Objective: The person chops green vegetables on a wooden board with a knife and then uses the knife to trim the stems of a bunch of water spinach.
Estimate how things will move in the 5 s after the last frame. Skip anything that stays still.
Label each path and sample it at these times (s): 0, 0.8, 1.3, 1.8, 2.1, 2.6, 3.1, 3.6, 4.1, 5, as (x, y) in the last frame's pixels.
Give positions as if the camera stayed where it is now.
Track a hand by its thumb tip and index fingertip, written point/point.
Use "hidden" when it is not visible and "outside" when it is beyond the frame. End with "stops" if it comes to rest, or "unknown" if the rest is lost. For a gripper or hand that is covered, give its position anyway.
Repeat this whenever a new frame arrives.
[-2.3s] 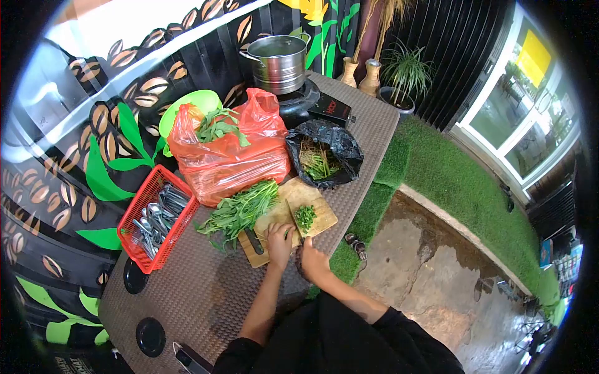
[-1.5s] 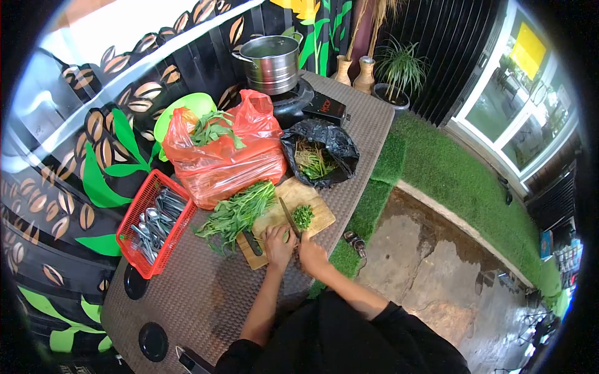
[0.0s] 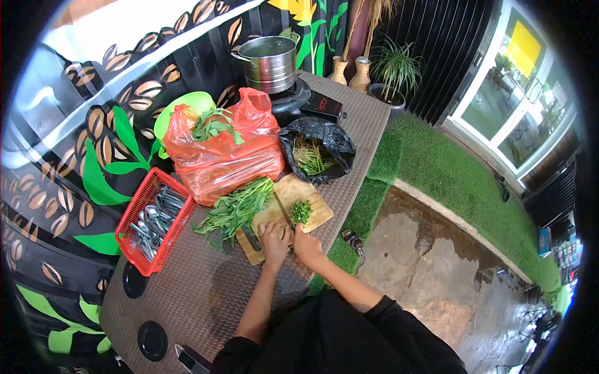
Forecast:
right hand: (297, 235)/(300, 230) (302, 240)/(303, 231) (299, 237)/(302, 228) (306, 237)/(314, 229) (305, 235)/(313, 228) (305, 237)/(309, 230) (303, 231)/(306, 225) (301, 237)/(305, 231) (299, 229)/(305, 224) (307, 236)/(313, 229)

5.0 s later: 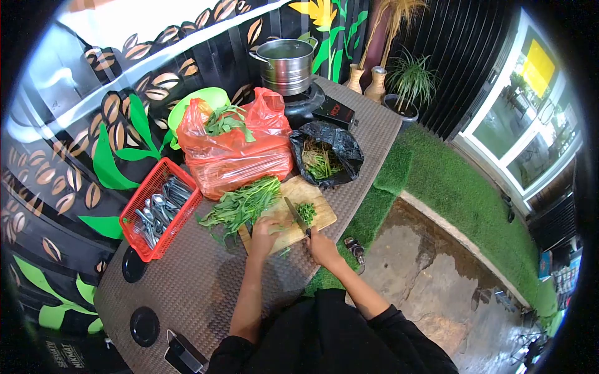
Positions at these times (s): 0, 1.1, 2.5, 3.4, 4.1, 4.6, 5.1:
right hand: (309, 237)/(315, 231) (306, 237)/(312, 231) (303, 240)/(306, 234) (302, 244)/(308, 239) (299, 246)/(304, 240) (297, 247)/(303, 240) (296, 240)/(303, 232)

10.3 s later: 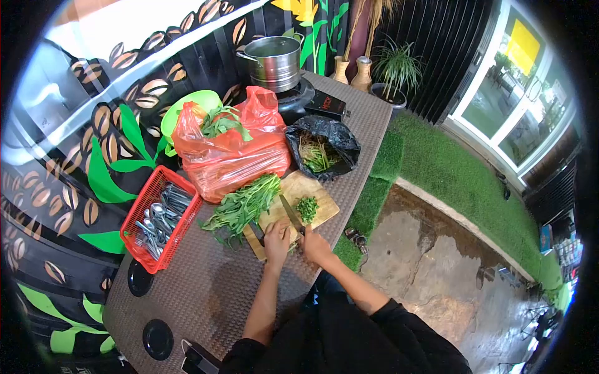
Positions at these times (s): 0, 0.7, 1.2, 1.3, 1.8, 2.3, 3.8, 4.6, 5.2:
kitchen knife with black handle: (293, 216) (291, 216) (289, 216) (290, 217) (298, 216) (293, 221) (305, 218) (295, 212) (296, 219)

